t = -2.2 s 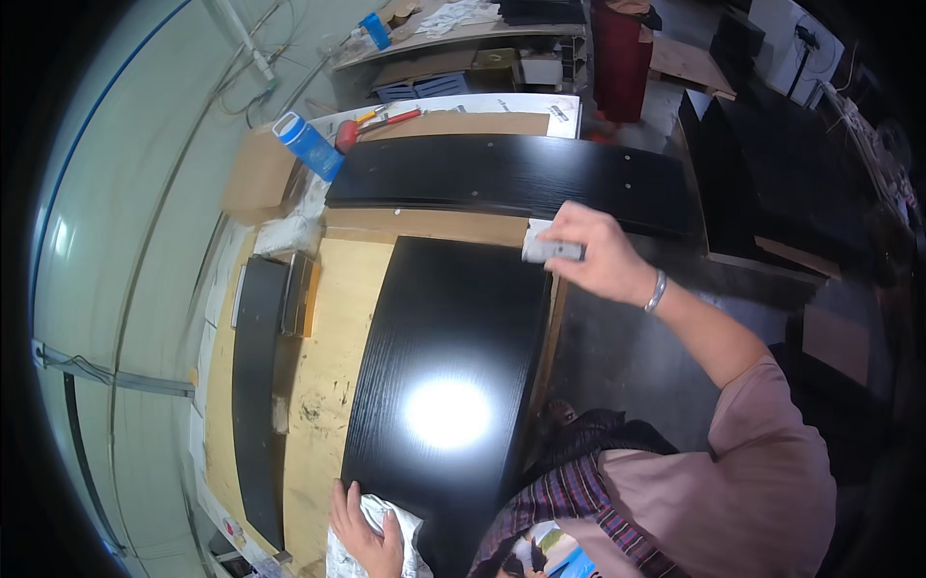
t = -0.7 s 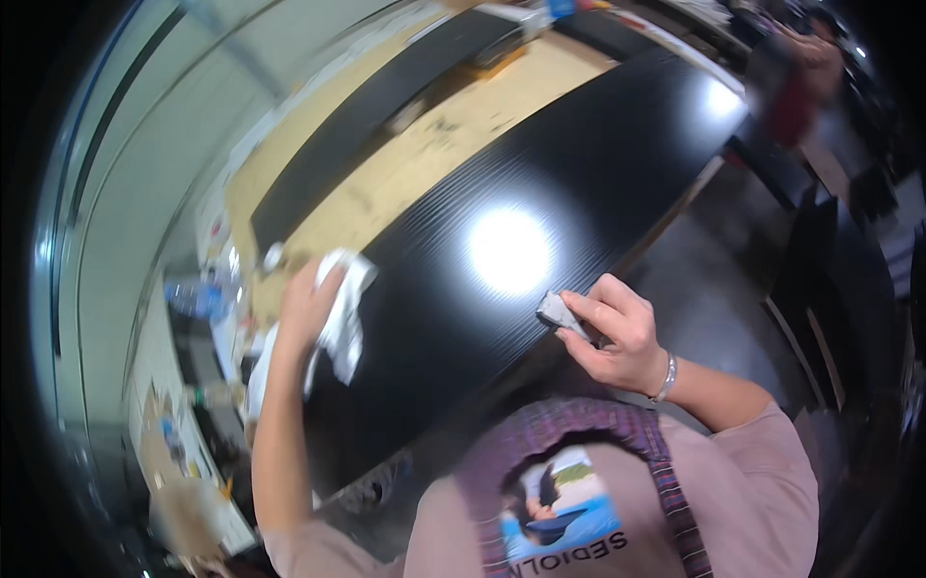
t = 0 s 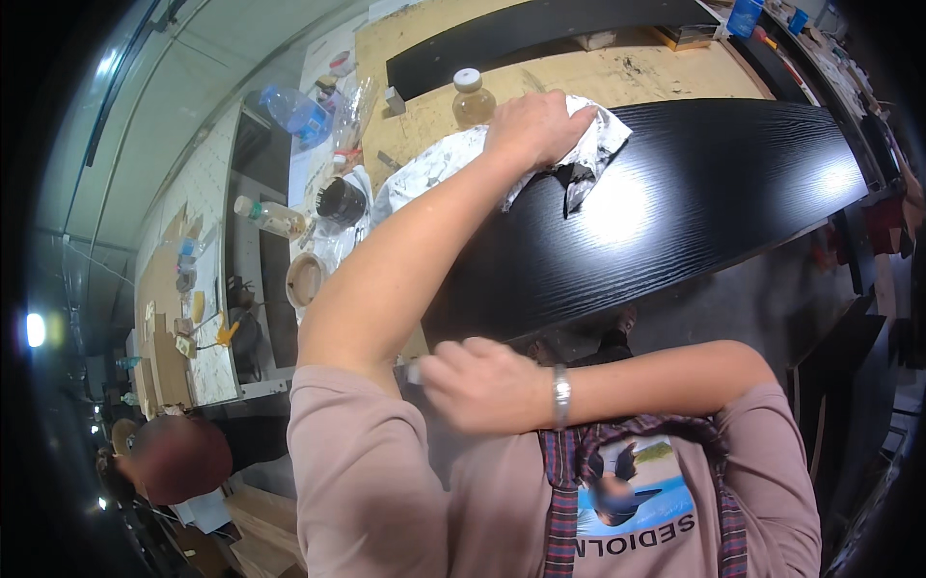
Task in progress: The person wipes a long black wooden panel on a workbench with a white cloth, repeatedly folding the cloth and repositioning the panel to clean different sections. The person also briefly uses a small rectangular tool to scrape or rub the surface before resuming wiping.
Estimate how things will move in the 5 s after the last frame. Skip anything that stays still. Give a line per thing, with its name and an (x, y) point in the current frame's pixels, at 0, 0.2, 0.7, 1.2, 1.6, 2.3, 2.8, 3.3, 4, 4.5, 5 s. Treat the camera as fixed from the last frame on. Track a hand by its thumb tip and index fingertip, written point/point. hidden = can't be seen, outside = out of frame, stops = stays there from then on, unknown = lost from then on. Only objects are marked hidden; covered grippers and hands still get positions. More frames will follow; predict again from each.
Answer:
white cloth: (499, 162) (500, 161) (525, 185) (528, 210) (469, 235) (783, 186) (779, 162) (847, 196) (851, 178) (831, 144) (815, 150)
small rectangular sanding block: (415, 373) (450, 370) (766, 216) (333, 254) (378, 318) (374, 322) hidden hidden hidden hidden hidden
left hand: (593, 113)/(554, 117) (594, 113)/(558, 116) (665, 185)/(639, 154) (351, 275)/(327, 257) (382, 317)/(357, 311) (295, 266)/(290, 247) (422, 182)/(428, 163) (527, 174)/(538, 128) (499, 168)/(484, 134) (783, 107)/(762, 80) (795, 146)/(805, 125)
right hand: (450, 398)/(447, 382) (492, 390)/(483, 370) (768, 238)/(764, 204) (651, 226)/(644, 147) (540, 325)/(493, 265) (764, 225)/(774, 208) (723, 146)/(716, 133) (795, 154)/(807, 136) (837, 169)/(840, 151) (814, 161)/(810, 117) (803, 216)/(810, 169)

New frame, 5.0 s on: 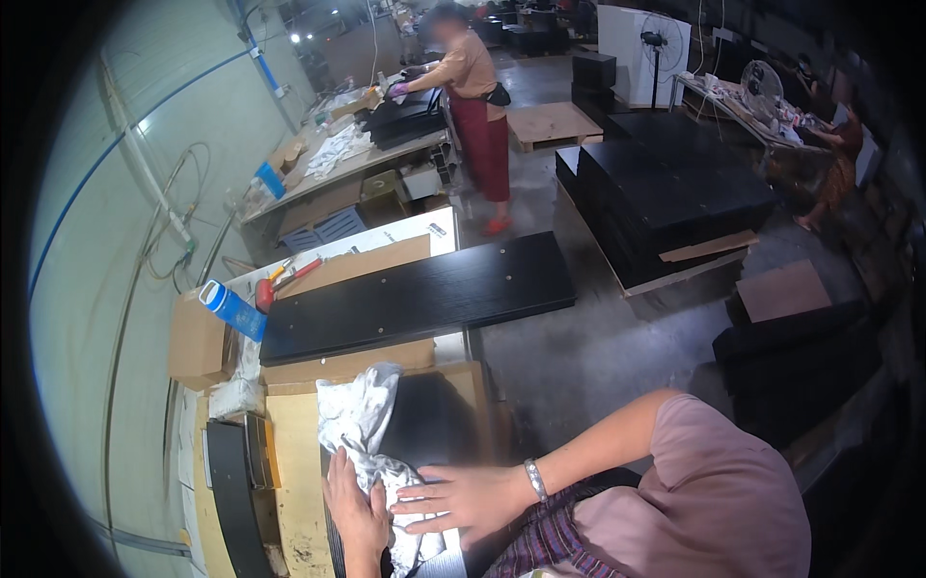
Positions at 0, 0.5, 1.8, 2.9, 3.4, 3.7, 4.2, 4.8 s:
white cloth: (379, 462) (351, 554) outside hidden outside outside outside (405, 363)
long black wooden panel: (412, 520) (406, 526) (427, 549) outside outside (391, 577) (407, 529) (404, 307)
left hand: (378, 489)/(348, 457) (362, 575)/(330, 571) outside unknown
right hand: (466, 547)/(407, 529) (481, 536)/(445, 538) (481, 497)/(442, 517) (492, 453)/(443, 474) (407, 570)/(356, 576) outside/(285, 562) (467, 401)/(484, 378) (497, 218)/(516, 223)

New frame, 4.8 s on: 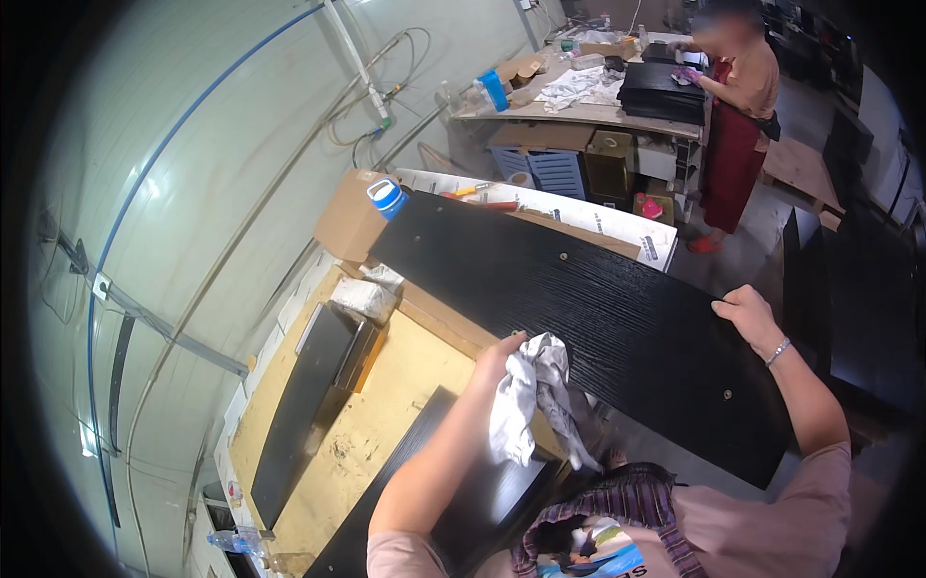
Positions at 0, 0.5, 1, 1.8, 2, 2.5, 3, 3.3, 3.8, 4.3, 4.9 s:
white cloth: (532, 397) (536, 383) (477, 382) (442, 399) (444, 404) (448, 447) (451, 451) (448, 446) (443, 451) stops
long black wooden panel: (572, 318) (564, 328) (565, 336) (575, 331) (569, 333) (562, 315) stops
left hand: (521, 334)/(538, 347) (535, 337)/(540, 343) (408, 362)/(406, 348) (396, 482)/(391, 476) (417, 485)/(401, 481) (433, 490)/(423, 479) (437, 493)/(425, 481) (433, 489)/(421, 478) (431, 492)/(418, 482) (417, 488)/(409, 480) (423, 492)/(416, 486)
right hand: (714, 304)/(728, 321) (681, 304)/(691, 315) (666, 313)/(672, 322) (603, 299)/(609, 292) (534, 309)/(539, 295) (472, 273)/(473, 248) (444, 337)/(433, 330) (452, 327)/(451, 317) (567, 326)/(560, 292) (593, 400)/(582, 376) (698, 386)/(710, 346)

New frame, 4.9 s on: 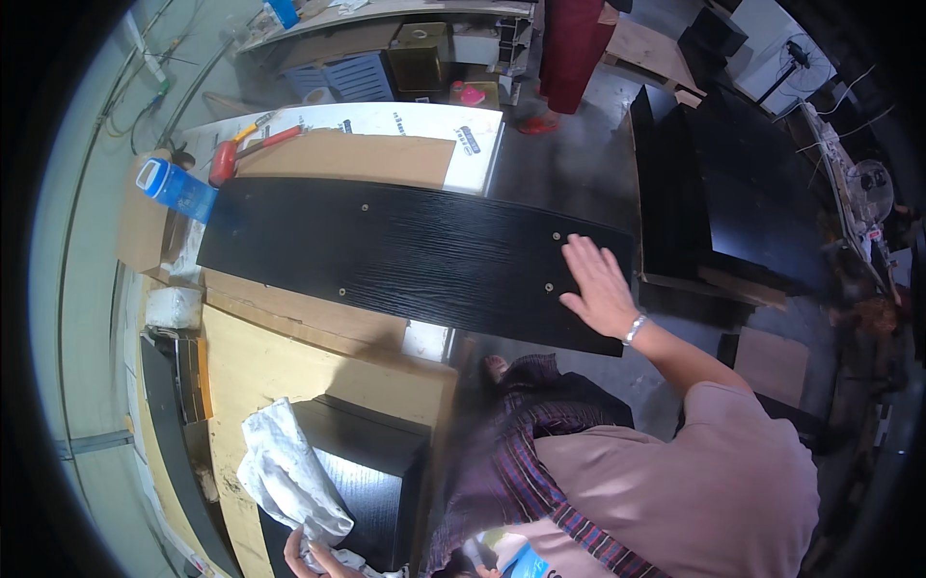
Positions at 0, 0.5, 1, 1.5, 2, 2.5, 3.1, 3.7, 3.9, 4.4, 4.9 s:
white cloth: (292, 477) (291, 478) (294, 480) (297, 577) outside outside outside outside outside (316, 530) (327, 464)
left hand: (307, 538)/(299, 531) (303, 534)/(295, 528) (326, 534)/(301, 525) outside/(322, 576) outside outside outside outside outside/(349, 576) (326, 523)/(278, 498) (364, 480)/(344, 456)
right hand: (564, 296)/(569, 248) (561, 383)/(542, 349) (496, 338)/(484, 329) (365, 423)/(333, 409) (337, 417)/(303, 382) (341, 378)/(312, 346) (337, 408)/(306, 376) (333, 443)/(305, 408) (335, 445)/(306, 411) (325, 450)/(296, 411) (329, 446)/(312, 402)

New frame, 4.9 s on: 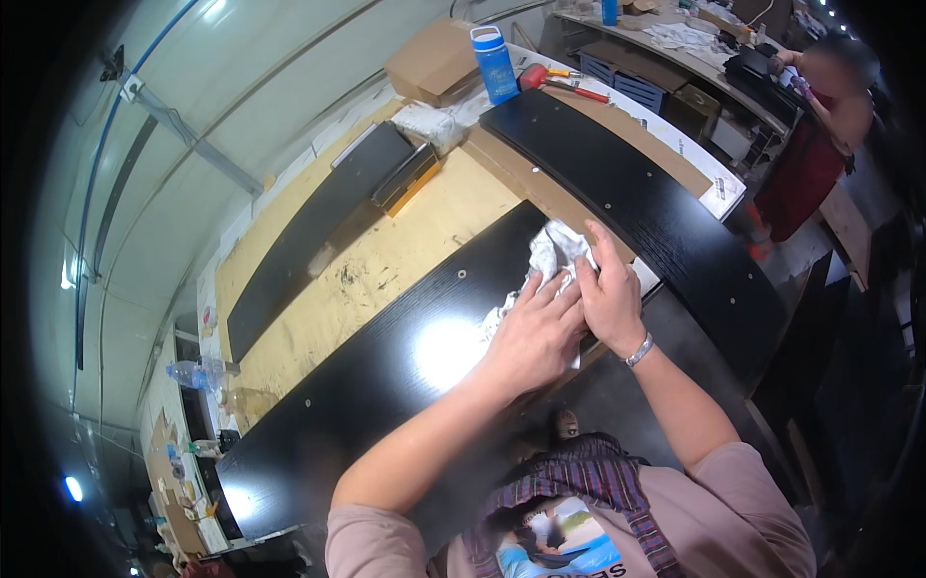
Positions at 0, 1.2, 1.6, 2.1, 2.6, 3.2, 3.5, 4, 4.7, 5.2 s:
white cloth: (547, 275) (372, 314) (329, 360) (328, 360) (360, 355) (577, 263) (532, 356) (296, 548) (255, 473) (285, 443)
left hand: (558, 311)/(571, 276) (400, 349)/(403, 326) (355, 375)/(351, 355) (355, 374)/(349, 355) (391, 371)/(382, 344) (610, 324)/(621, 286) (569, 397)/(581, 356) (300, 552)/(283, 540) (277, 485)/(255, 467) (307, 464)/(293, 436)
right hand: (578, 256)/(588, 223) (568, 263)/(568, 250) (541, 236)/(545, 231) (539, 242)/(547, 228) (577, 242)/(579, 246) (632, 273)/(616, 273) (584, 277)/(579, 243) (542, 286)/(526, 251) (516, 344)/(503, 305) (310, 409)/(303, 375)

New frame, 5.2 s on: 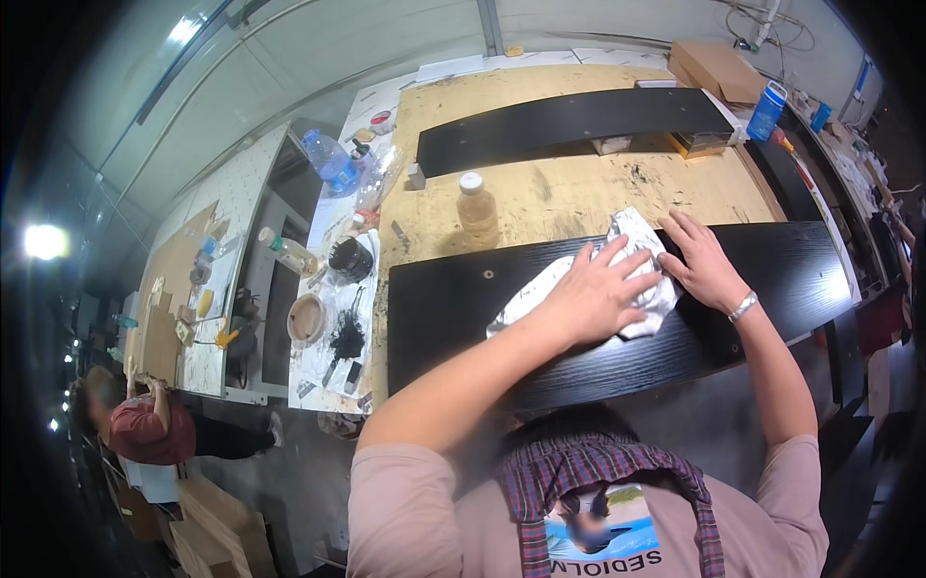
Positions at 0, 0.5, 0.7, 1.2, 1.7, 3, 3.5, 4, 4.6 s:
white cloth: (608, 282) (336, 299) (466, 292) (535, 310) (542, 300) (572, 301) (555, 306) stops
thin metal scraper blade: (330, 371) (330, 371) (330, 371) (330, 371) (330, 371) (315, 351) (352, 278) (367, 265) (368, 263)
left hand: (632, 319)/(647, 278) (320, 297)/(306, 280) (480, 337)/(451, 270) (342, 377)/(334, 372) (360, 397)/(343, 389) (314, 371)/(321, 369) (338, 287)/(346, 274) (353, 262)/(364, 256) (355, 259)/(365, 253)
right hand: (661, 261)/(665, 226) (660, 259)/(665, 228) (623, 252)/(622, 221) (548, 339)/(547, 323) (554, 335)/(554, 323) (589, 333)/(583, 321) (569, 340)/(563, 326) stops

